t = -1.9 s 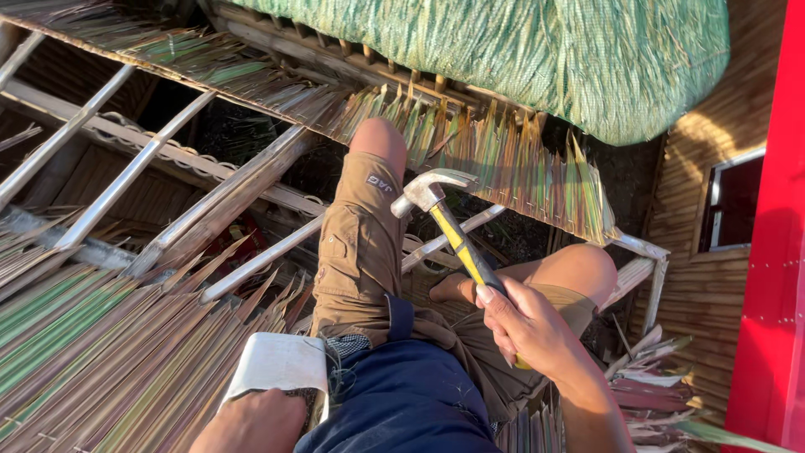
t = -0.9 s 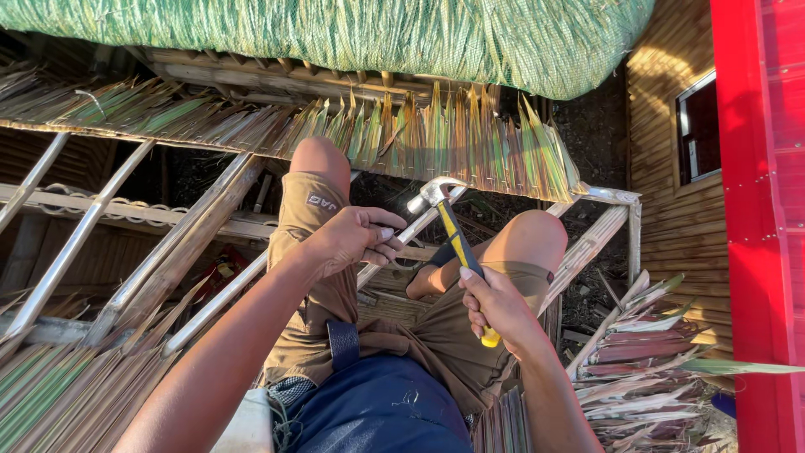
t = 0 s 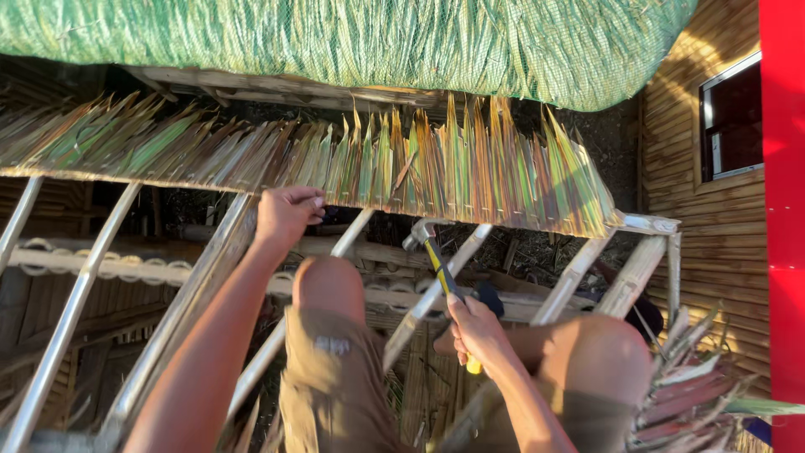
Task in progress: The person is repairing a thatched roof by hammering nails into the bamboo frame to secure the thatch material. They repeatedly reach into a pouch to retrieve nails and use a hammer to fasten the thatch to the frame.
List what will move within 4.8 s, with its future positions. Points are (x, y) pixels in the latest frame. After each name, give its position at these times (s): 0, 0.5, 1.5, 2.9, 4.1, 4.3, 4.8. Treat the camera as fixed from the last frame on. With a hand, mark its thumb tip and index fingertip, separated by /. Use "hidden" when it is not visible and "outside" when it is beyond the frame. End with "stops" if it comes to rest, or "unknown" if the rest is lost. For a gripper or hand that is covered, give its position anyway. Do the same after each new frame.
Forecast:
claw hammer with yellow and black handle: (443, 273) (386, 215) (382, 217) (383, 209) (332, 289) outside outside
small metal nail: (321, 201) (370, 198) (372, 201) hidden hidden hidden hidden
left hand: (318, 200)/(323, 193) (370, 199)/(369, 194) (370, 207)/(373, 205) (355, 205)/(352, 209) (200, 237)/(213, 224) outside outside
right hand: (452, 299)/(452, 321) (386, 228)/(395, 241) (380, 234)/(385, 242) (374, 232)/(376, 241) (343, 350)/(345, 369) outside outside

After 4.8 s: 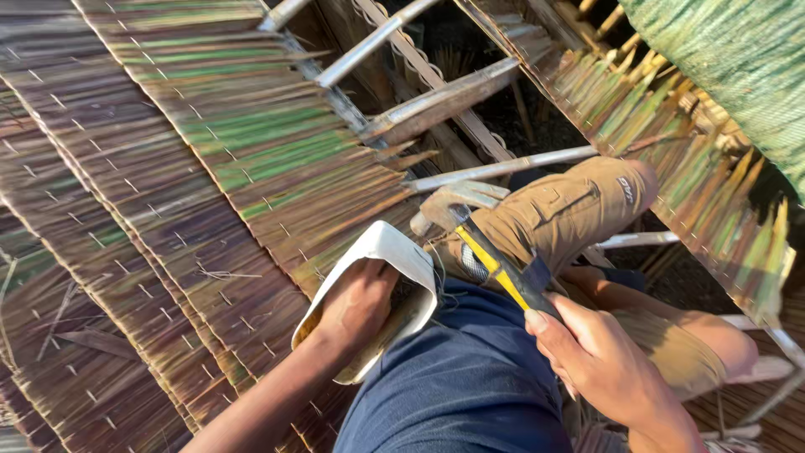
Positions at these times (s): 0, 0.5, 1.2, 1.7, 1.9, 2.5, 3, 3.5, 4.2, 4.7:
claw hammer with yellow and black handle: (498, 268) (542, 269) (605, 92) (534, 72) (540, 65) (541, 58) (535, 74) (532, 77) (550, 45) (534, 60)
left hand: (388, 292)/(399, 266) (359, 292)/(360, 275) (537, 30)/(538, 28) (520, 55)/(523, 53) (518, 61)/(520, 58) (518, 60)/(520, 59) (510, 40)/(508, 48) (502, 56)/(500, 56) (501, 57)/(499, 55) (500, 61)/(496, 67)
right hand: (527, 322)/(535, 343) (590, 344)/(574, 363) (610, 110)/(597, 127) (532, 80)/(531, 96) (537, 76)/(534, 91) (533, 68)/(531, 82) (530, 85)/(528, 100) (526, 88)/(525, 103) (541, 58)/(533, 74) (534, 70)/(529, 83)

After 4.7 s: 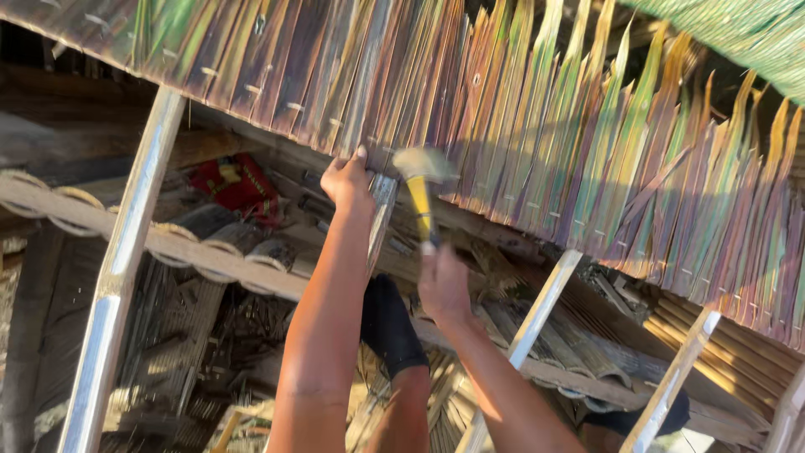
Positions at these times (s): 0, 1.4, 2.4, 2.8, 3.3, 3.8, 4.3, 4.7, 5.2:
claw hammer with yellow and black handle: (424, 211) outside hidden hidden hidden (165, 122) (209, 136) (165, 115) (199, 122)
small metal nail: hidden hidden hidden hidden hidden (37, 40) (170, 83) (175, 75) hidden
left hand: (359, 152)/(357, 165) (350, 403)/(361, 356) outside outside unknown
right hand: (435, 250)/(435, 259) outside unknown

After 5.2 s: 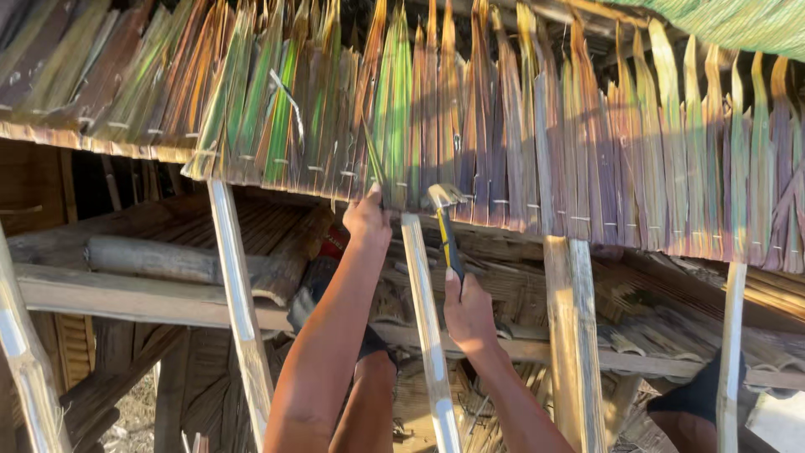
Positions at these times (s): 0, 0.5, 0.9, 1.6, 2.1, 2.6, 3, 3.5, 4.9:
claw hammer with yellow and black handle: (448, 239) (448, 242) (468, 232) (471, 216) (349, 207) (357, 208) (351, 209) (359, 222) (366, 247)
left hand: (376, 197)/(367, 197) (381, 190)/(378, 191) (381, 192)/(379, 193) (384, 197)/(376, 192) (291, 185)/(298, 174) (304, 172)/(294, 162) (300, 191)/(302, 188) (296, 180)/(290, 167) (310, 264)/(303, 262)
right hand: (451, 277)/(455, 293) (448, 277)/(453, 292) (465, 285)/(459, 294) (466, 269)/(463, 280) (367, 247)/(377, 260) (366, 236)/(369, 259) (359, 239)/(360, 260) (368, 249)/(364, 273) (374, 270)/(377, 293)

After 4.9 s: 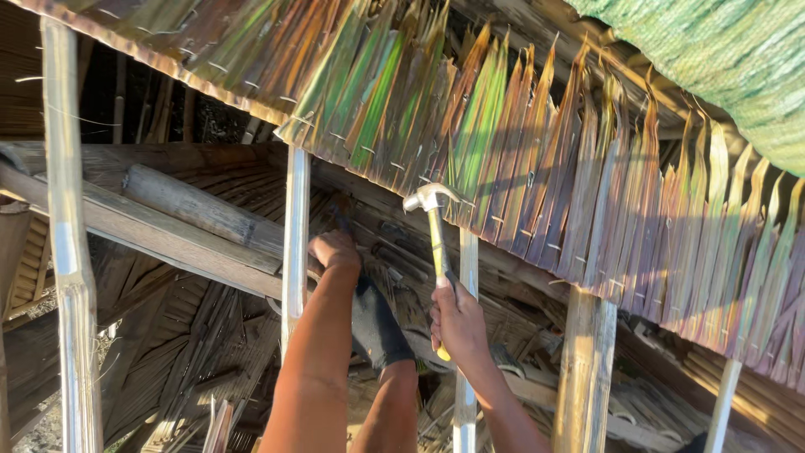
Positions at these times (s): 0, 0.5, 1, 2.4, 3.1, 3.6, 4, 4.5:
claw hammer with yellow and black handle: (438, 252) (451, 294) outside outside (358, 187) (334, 166) (343, 171) (382, 181)
left hand: (344, 247)/(337, 243) (383, 223)/(386, 222) outside outside (302, 143)/(302, 132) (304, 145)/(303, 134) (302, 146)/(302, 135) (318, 159)/(311, 155)
right hand: (442, 277)/(435, 298) (459, 343)/(457, 367) outside outside (365, 218)/(380, 233) (339, 209)/(356, 225) (346, 211)/(362, 227) (387, 220)/(398, 245)

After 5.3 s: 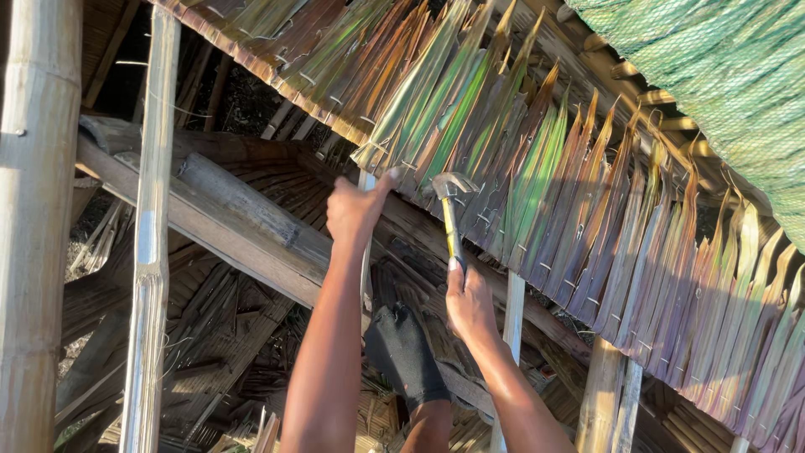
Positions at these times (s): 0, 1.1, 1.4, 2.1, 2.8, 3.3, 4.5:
claw hammer with yellow and black handle: (452, 229) (439, 211) (477, 200) (472, 281) hidden hidden hidden
left hand: (391, 179)/(351, 189) (398, 175)/(378, 205) (398, 175)/(380, 206) (374, 207)/(346, 200) unknown
right hand: (454, 260)/(457, 280) (416, 239)/(419, 244) (435, 245)/(427, 248) (483, 342)/(473, 356) unknown

